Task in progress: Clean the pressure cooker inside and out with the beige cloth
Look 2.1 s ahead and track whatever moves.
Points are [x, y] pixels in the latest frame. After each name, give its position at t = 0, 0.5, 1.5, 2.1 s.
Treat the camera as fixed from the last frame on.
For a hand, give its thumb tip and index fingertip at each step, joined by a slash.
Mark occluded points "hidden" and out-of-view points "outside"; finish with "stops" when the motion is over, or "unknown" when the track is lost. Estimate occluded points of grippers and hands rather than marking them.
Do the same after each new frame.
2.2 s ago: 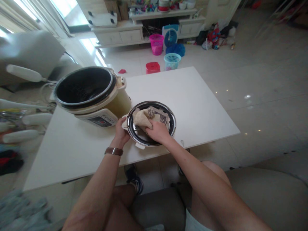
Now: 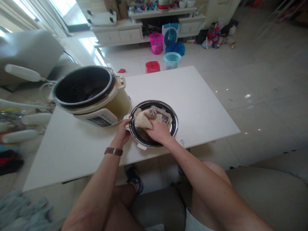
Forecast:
beige patterned cloth: [148, 118] [147, 121] [162, 119] [147, 120]
right hand: [146, 128]/[147, 125] [147, 134]/[144, 132] [166, 118]/[163, 118] [151, 132]/[144, 127]

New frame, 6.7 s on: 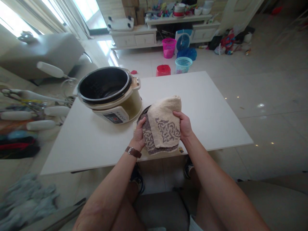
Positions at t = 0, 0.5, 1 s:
beige patterned cloth: [163, 126] [153, 120] [137, 104]
round pressure cooker lid: [145, 112] [168, 125] [161, 126]
left hand: [147, 118]/[154, 118] [144, 116]/[146, 113] [143, 116]/[139, 113]

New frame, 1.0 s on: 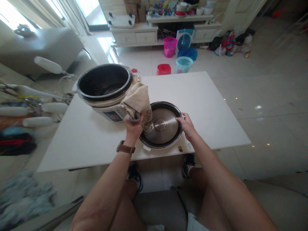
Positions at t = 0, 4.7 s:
beige patterned cloth: [138, 103] [157, 119]
left hand: [143, 114]/[139, 112] [153, 127]/[158, 116]
right hand: [177, 117]/[179, 114] [178, 120]/[176, 120]

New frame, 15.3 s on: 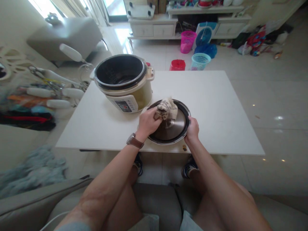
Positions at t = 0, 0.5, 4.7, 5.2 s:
beige patterned cloth: [167, 110] [173, 119] [153, 111] [155, 113]
round pressure cooker lid: [167, 123] [166, 121] [178, 118] [202, 107]
left hand: [160, 118]/[160, 116] [165, 123]/[166, 122] [144, 106]/[148, 105] unknown
right hand: [189, 116]/[187, 119] [189, 117]/[188, 118] [201, 115]/[201, 116] [216, 118]/[219, 118]

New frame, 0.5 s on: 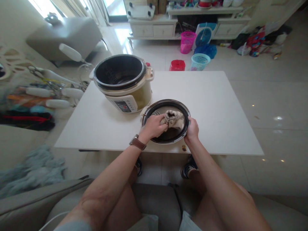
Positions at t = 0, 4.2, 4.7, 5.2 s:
beige patterned cloth: [173, 119] [153, 111] [154, 113] [155, 115]
round pressure cooker lid: [166, 121] [177, 119] [201, 108] [200, 103]
left hand: [165, 124]/[166, 122] [143, 106]/[148, 105] unknown
right hand: [189, 117]/[187, 119] [200, 116]/[201, 117] [216, 118]/[218, 119] [208, 115]/[209, 118]

